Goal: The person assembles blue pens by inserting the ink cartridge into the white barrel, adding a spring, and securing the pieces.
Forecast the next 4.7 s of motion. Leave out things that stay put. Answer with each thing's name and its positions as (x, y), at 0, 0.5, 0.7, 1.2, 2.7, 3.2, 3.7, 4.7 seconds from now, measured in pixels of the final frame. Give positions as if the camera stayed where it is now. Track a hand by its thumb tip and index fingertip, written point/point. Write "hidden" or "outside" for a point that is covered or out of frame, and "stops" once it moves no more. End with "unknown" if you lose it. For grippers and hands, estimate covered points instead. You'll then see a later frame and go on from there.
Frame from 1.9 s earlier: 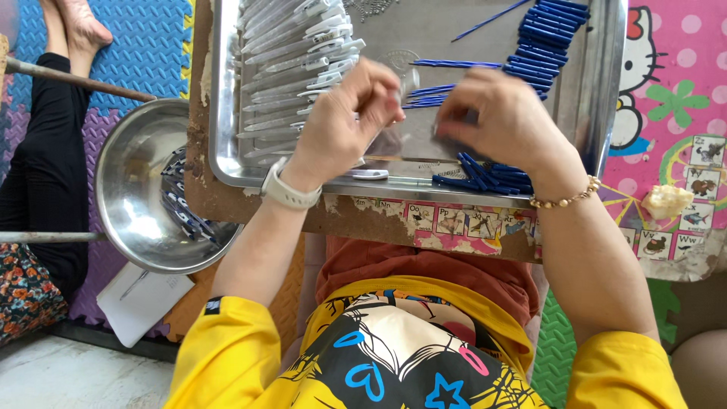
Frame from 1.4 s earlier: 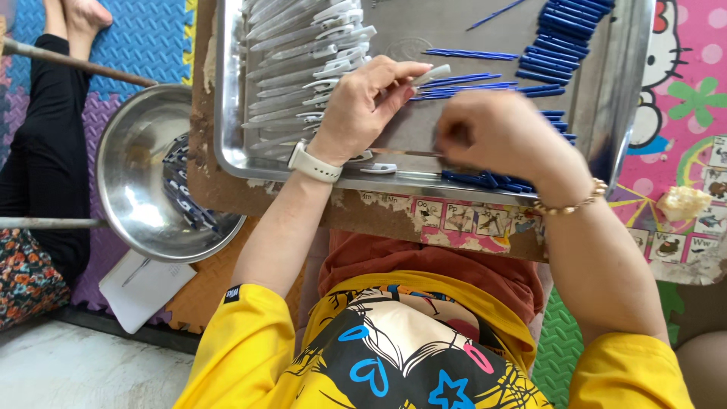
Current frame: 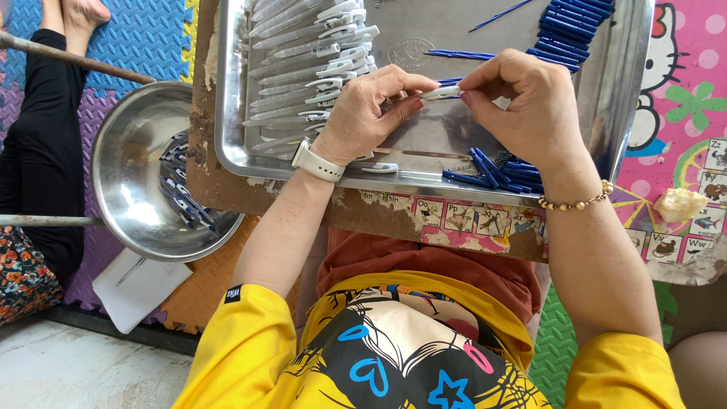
white pen barrel with clip: (418, 97) (411, 83) (409, 80) (403, 67) (411, 85) (413, 87) (418, 98) (420, 88)
thin blue ink cartridge: hidden (464, 92) (467, 87) (486, 56) hidden hidden hidden hidden
blue pen plunger tube: hidden hidden hidden hidden (528, 96) (513, 92) (481, 95) (480, 70)
left hand: (422, 101)/(435, 86) (415, 89)/(427, 71) (414, 85)/(426, 68) (405, 73)/(412, 56) (417, 90)/(427, 75) (416, 91)/(428, 79) (423, 102)/(435, 88) (422, 96)/(435, 77)
right hand: (468, 91)/(465, 89) (481, 93)/(488, 87) (490, 82)/(498, 80) (514, 59)/(500, 53) (533, 92)/(536, 81) (517, 96)/(515, 87) (489, 94)/(473, 88) (495, 66)/(500, 54)

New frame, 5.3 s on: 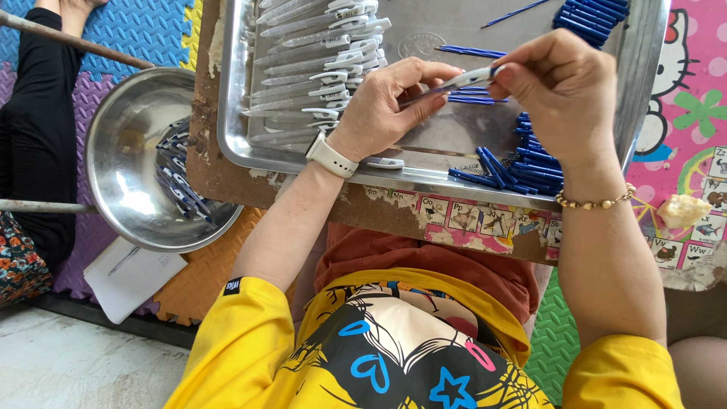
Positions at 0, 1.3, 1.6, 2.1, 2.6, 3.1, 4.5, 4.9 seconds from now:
white pen barrel with clip: (445, 86) (458, 79) (448, 93) (125, 111) hidden hidden hidden hidden
white pen barrel with clip: (366, 162) (366, 162) (366, 162) (366, 162) (366, 162) (390, 154) (438, 102) (434, 104)
blue pen plunger tube: (491, 73) (504, 65) (494, 79) (112, 87) hidden hidden hidden hidden
left hand: (444, 98)/(459, 75) (438, 97)/(452, 79) (440, 105)/(449, 93) (133, 132)/(128, 116) (202, 145)/(198, 131) (384, 160)/(377, 145) (432, 109)/(441, 98) (432, 109)/(441, 101)
right hand: (498, 65)/(504, 66) (515, 54)/(518, 58) (498, 74)/(503, 71) (490, 86)/(494, 82) (480, 102)/(488, 96) (498, 99)/(507, 97) (488, 81)/(487, 65) (484, 80)/(492, 79)

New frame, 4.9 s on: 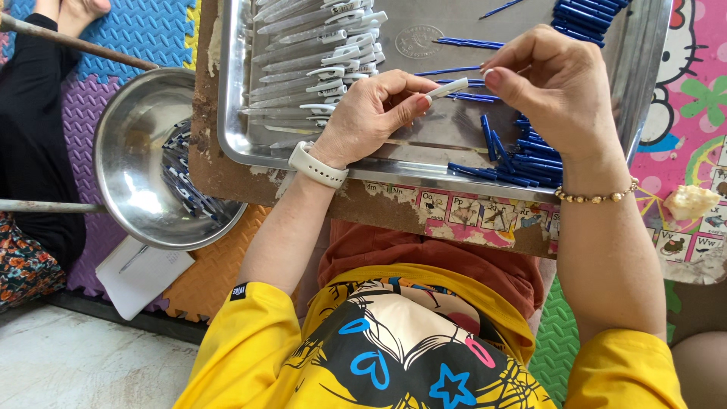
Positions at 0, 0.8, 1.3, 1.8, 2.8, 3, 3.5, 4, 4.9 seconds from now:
white pen barrel with clip: (427, 97) (431, 96) (418, 81) (420, 85) (420, 86) (419, 86) stops
thin blue ink cartridge: hidden hidden (464, 98) (468, 101) (515, 46) (514, 48) (482, 67) hidden hidden
left hand: (429, 102)/(439, 94) (426, 104)/(438, 93) (416, 92)/(430, 79) (420, 94)/(432, 80) (420, 96)/(432, 82) (419, 95)/(431, 82) (423, 97)/(434, 86) stops
right hand: (482, 71)/(490, 70) (470, 80)/(480, 74) (504, 66)/(514, 63) (489, 97)/(494, 94) (592, 14)/(556, 23) (595, 14)/(556, 27) (538, 34)/(506, 35) (521, 79)/(526, 73) (492, 75)/(485, 73)

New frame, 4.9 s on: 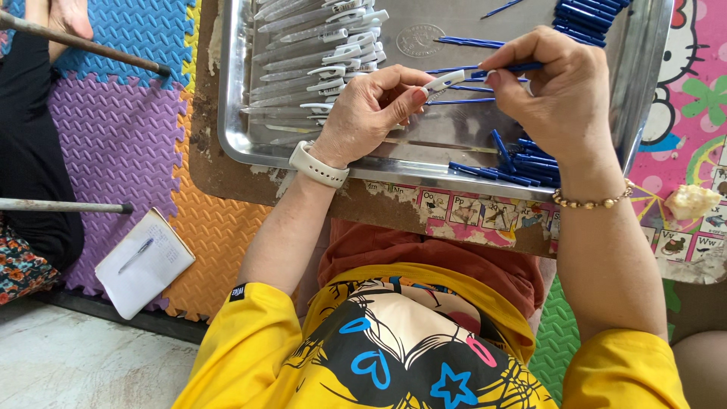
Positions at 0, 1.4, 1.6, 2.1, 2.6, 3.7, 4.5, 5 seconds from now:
white pen barrel with clip: (424, 89) (434, 88) (444, 78) (442, 84) (439, 86) (402, 62) (378, 93) (145, 107)
thin blue ink cartridge: (457, 102) (457, 102) (457, 102) (457, 102) (457, 102) (446, 100) (448, 132) (446, 136)
blue pen plunger tube: (502, 70) (476, 69) hidden hidden hidden (428, 27) (408, 71) (132, 83)
left hand: (424, 96)/(437, 85) (433, 100)/(444, 83) (428, 98)/(441, 77) (428, 101)/(441, 81) (427, 98)/(441, 90) (412, 76)/(408, 61) (389, 107)/(373, 98) (151, 128)/(122, 99)
right hand: (495, 73)/(488, 70) (473, 60)/(477, 62) (492, 52)/(498, 46) (488, 52)/(495, 60) (484, 58)/(491, 62) (466, 107)/(475, 96) (478, 107)/(483, 105) (466, 126)/(471, 123)

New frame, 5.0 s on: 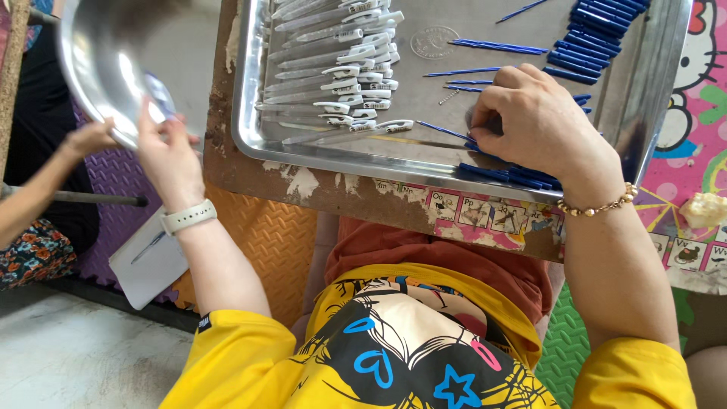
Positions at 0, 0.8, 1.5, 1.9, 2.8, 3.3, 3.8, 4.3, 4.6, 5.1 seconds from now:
white pen barrel with clip: (363, 131) (363, 131) (417, 99) (418, 101) (421, 115) (420, 114) (410, 105) stops
thin blue ink cartridge: (453, 134) (453, 134) (453, 134) (453, 134) (453, 134) (453, 134) (445, 128) (484, 76) (485, 87) (462, 87)
small metal spring: (449, 97) (449, 97) (449, 97) (454, 97) (468, 100) (480, 86) hidden hidden hidden hidden
left hand: (168, 123)/(142, 94) (325, 124)/(321, 116) (424, 98)/(419, 90) (426, 110)/(432, 84) (434, 121)/(441, 101) (435, 120)/(438, 103) (430, 110)/(429, 91) (428, 110)/(426, 90) (426, 108)/(424, 89) (430, 109)/(431, 93)
right hand: (478, 128)/(483, 125) (459, 136)/(471, 127) (461, 103)/(456, 86) (469, 107)/(474, 106) (473, 98)/(465, 92) (473, 93)/(470, 78) (454, 138)/(453, 114) (492, 79)/(473, 65) (496, 87)/(475, 76) (500, 72)/(480, 71)

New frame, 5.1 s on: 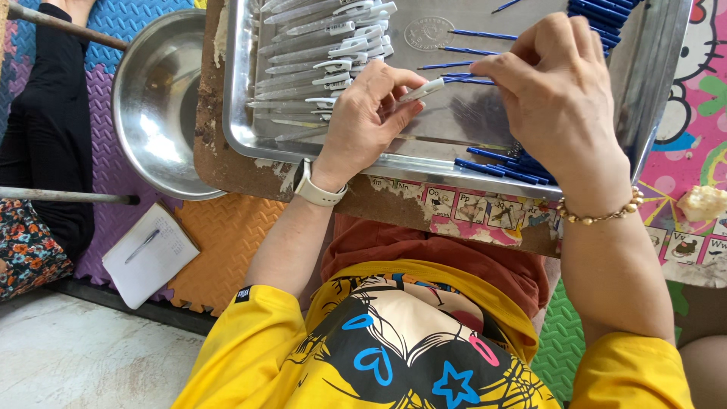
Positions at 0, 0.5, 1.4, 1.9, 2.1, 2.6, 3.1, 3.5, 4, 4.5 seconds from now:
white pen barrel with clip: (406, 99) (406, 103) (401, 104) (404, 112) (406, 114) (408, 114) (405, 116) (396, 117) (416, 102) (422, 90)
thin blue ink cartridge: (457, 81) (399, 106) (382, 112) (380, 120) (381, 122) (380, 123) (369, 127) (363, 128) hidden hidden
small white plastic pen piece: hidden hidden hidden (499, 71) (473, 90) (475, 94) (485, 92) (464, 98) (513, 86) hidden
left hand: (424, 103)/(425, 86) (424, 106)/(426, 88) (423, 111)/(421, 97) (425, 120)/(425, 103) (427, 123)/(428, 105) (426, 120)/(428, 105) (422, 126)/(424, 108) (419, 123)/(422, 105) (417, 113)/(436, 80) (422, 104)/(433, 63)
right hand: (496, 63)/(475, 63) (486, 85)/(460, 65) (505, 130)/(512, 127) (493, 80)/(496, 59) (469, 96)/(475, 78) (473, 103)/(479, 85) (485, 97)/(486, 82) (462, 104)/(466, 90) (510, 92)/(519, 89) (511, 134)/(512, 129)

